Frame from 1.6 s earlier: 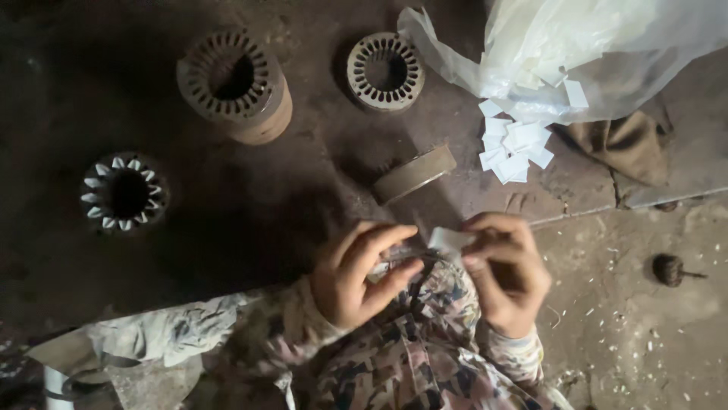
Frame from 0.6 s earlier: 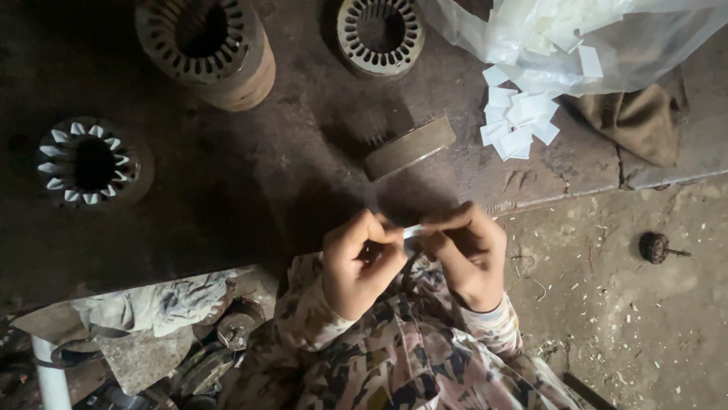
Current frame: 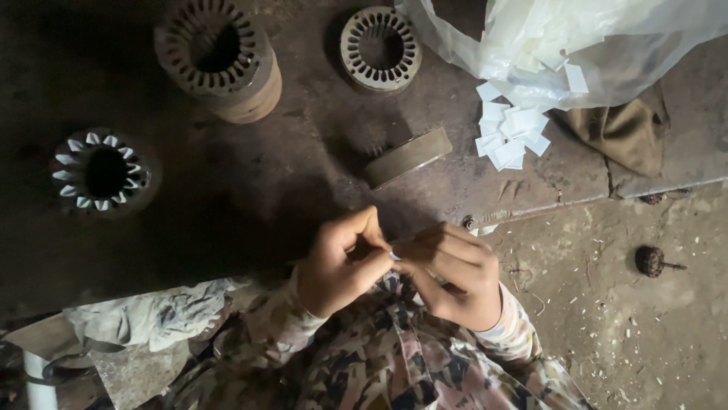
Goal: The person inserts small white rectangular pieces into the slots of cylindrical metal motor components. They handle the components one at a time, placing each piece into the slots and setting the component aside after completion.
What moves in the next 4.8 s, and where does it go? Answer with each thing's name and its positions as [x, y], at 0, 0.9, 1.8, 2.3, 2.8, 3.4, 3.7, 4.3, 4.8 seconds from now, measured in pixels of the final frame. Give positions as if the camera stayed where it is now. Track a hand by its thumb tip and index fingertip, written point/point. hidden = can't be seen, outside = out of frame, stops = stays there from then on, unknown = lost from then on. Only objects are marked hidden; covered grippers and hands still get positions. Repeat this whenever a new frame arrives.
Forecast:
short slotted metal stator core: [408, 157] [397, 134] [394, 136] [394, 136] [399, 142] [406, 144] [415, 151] stops
small white insulation piece: [395, 255] [416, 164] [414, 163] [413, 163] [410, 168] [409, 165] hidden hidden hidden
left hand: [388, 249]/[377, 253] [380, 153]/[359, 116] [384, 158]/[355, 120] [382, 156]/[359, 119] [384, 163]/[362, 123] [390, 171]/[371, 129] [398, 177]/[390, 126] [401, 171]/[400, 113] [418, 182]/[397, 113]
right hand: [403, 267]/[400, 253] [421, 176]/[432, 166] [415, 177]/[416, 157] [427, 183]/[419, 168] [425, 180]/[428, 169] [421, 176]/[423, 163] [425, 176]/[427, 161] [449, 182]/[453, 158] [511, 147]/[529, 140]

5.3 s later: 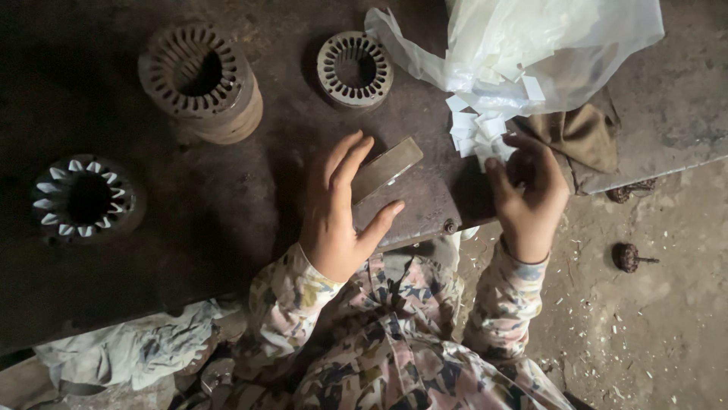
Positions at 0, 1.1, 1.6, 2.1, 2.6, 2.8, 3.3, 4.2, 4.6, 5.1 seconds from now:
short slotted metal stator core: [386, 169] [386, 169] [386, 169] [386, 169] [386, 169] [376, 166] [372, 167] stops
small white insulation piece: [495, 154] [402, 235] [407, 249] [384, 266] [393, 210] [378, 196] [381, 191] [376, 195] [375, 194] [372, 189]
left hand: [399, 202]/[365, 138] [383, 246]/[383, 233] [398, 258]/[386, 260] [382, 267]/[368, 267] [380, 195]/[353, 148] [358, 186]/[352, 146] [350, 197]/[339, 158] [350, 189]/[338, 152] [344, 189]/[333, 153] [344, 187]/[333, 151]
right hand: [490, 160]/[506, 139] [418, 243]/[420, 228] [424, 246]/[420, 238] [391, 272]/[392, 261] [391, 216]/[398, 201] [382, 208]/[390, 196] [392, 209]/[387, 190] [391, 212]/[381, 195] [385, 204]/[391, 195] [380, 195]/[388, 185]

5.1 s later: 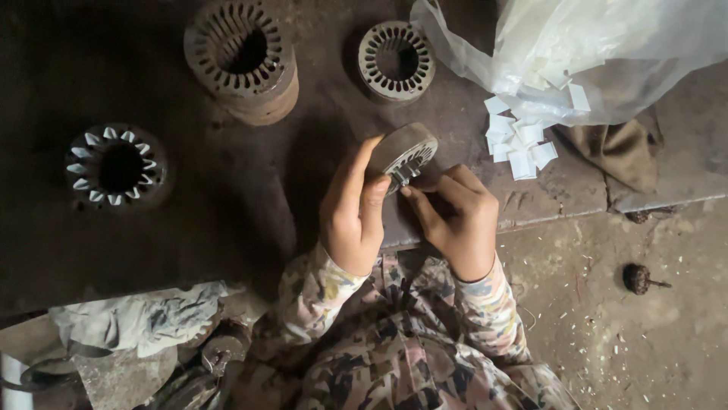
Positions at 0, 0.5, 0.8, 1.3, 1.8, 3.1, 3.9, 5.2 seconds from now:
short slotted metal stator core: [403, 156] [418, 162] [419, 167] [407, 173] [407, 173] [407, 173] [407, 173] [378, 170]
small white insulation piece: hidden hidden hidden [547, 151] [417, 246] [420, 254] [404, 258] [397, 199]
left hand: [380, 176]/[374, 138] [413, 186]/[407, 147] [418, 188]/[406, 145] [416, 199]/[401, 151] [394, 266]/[389, 239] [411, 271]/[403, 274] [392, 248]/[386, 242] [367, 202]/[340, 166]
right hand: [411, 189]/[420, 180] [517, 184]/[531, 183] [516, 175]/[537, 172] [525, 171]/[547, 171] [431, 265]/[434, 252] [441, 257]/[439, 252] [419, 263]/[411, 263] [404, 216]/[410, 197]

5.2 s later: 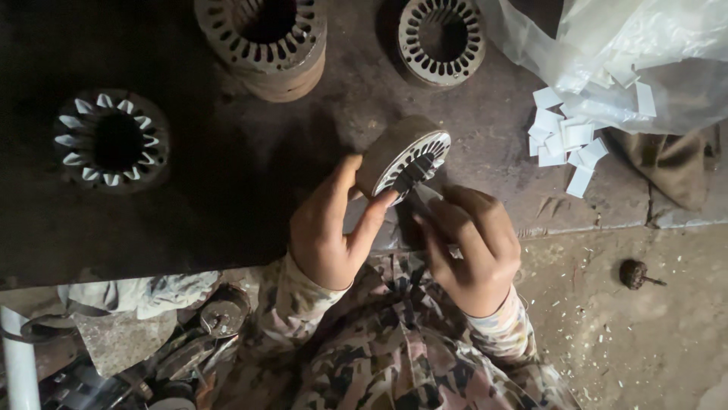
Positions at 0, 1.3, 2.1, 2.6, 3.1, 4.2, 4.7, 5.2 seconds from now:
short slotted metal stator core: [404, 161] [424, 185] [421, 179] [421, 179] [421, 179] [421, 179] [421, 179] [393, 181]
small white insulation piece: [579, 182] [579, 182] [566, 185] [548, 224] [447, 271] hidden [429, 237] [406, 208]
left hand: [388, 198]/[362, 155] [402, 213]/[386, 169] [410, 221]/[380, 163] [380, 282]/[364, 270] [429, 274]/[428, 260] [412, 289]/[397, 285] [427, 219]/[404, 166] [385, 213]/[354, 194]
right hand: [428, 216]/[439, 199] [455, 207]/[462, 204] [567, 201]/[576, 202] [547, 240]/[551, 232] [463, 278]/[470, 272] [429, 294]/[431, 286] [433, 249]/[445, 237] [427, 222]/[428, 218]

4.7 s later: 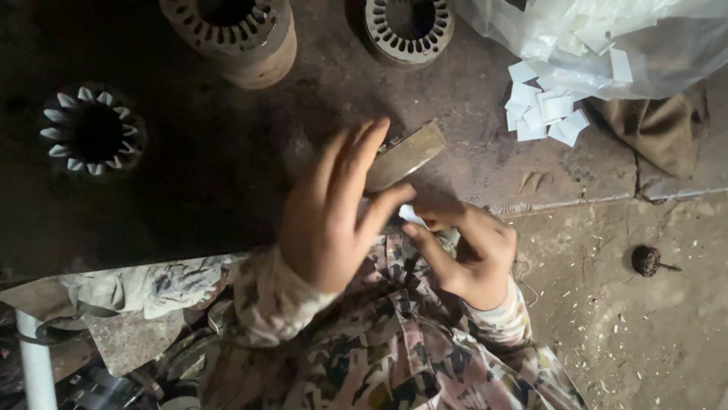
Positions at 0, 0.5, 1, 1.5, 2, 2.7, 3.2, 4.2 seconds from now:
short slotted metal stator core: [402, 157] [373, 163] [371, 168] [366, 161] [366, 163] [368, 164] [379, 173] [388, 160]
small white insulation piece: [411, 215] [385, 186] [387, 186] [388, 185] [386, 183] [383, 180] hidden hidden
left hand: [403, 191]/[375, 138] [366, 192]/[335, 174] [370, 200]/[337, 178] [366, 194]/[333, 182] [366, 194]/[334, 180] [370, 199]/[335, 180] [376, 203]/[354, 164] [380, 201]/[353, 145]
right hand: [416, 228]/[426, 214] [408, 201]/[408, 196] [401, 199]/[398, 186] [388, 209]/[401, 189] [396, 204]/[397, 187] [397, 186]/[415, 177] [410, 164]/[423, 124] [560, 136]/[579, 129]

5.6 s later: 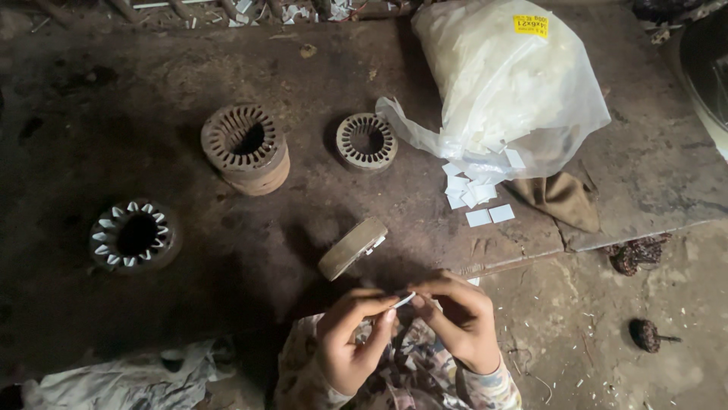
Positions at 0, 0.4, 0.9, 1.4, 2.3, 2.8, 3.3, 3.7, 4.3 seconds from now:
short slotted metal stator core: [353, 248] [353, 248] [353, 248] [353, 248] [339, 247] [344, 248] [334, 242] stops
small white insulation piece: [404, 301] [402, 299] [372, 328] [369, 288] [362, 262] [359, 260] [357, 259] stops
left hand: [391, 312]/[392, 302] [397, 316]/[387, 321] [372, 328]/[361, 332] [342, 310]/[333, 298] [346, 264]/[313, 236] [353, 266]/[320, 235] [335, 258]/[305, 229] stops
right hand: [423, 305]/[419, 293] [417, 304]/[418, 300] [388, 344]/[380, 327] [387, 297]/[382, 293] [375, 284]/[361, 261] [371, 273]/[368, 262] [370, 278]/[364, 262] [364, 273]/[360, 258] [367, 272]/[364, 260]

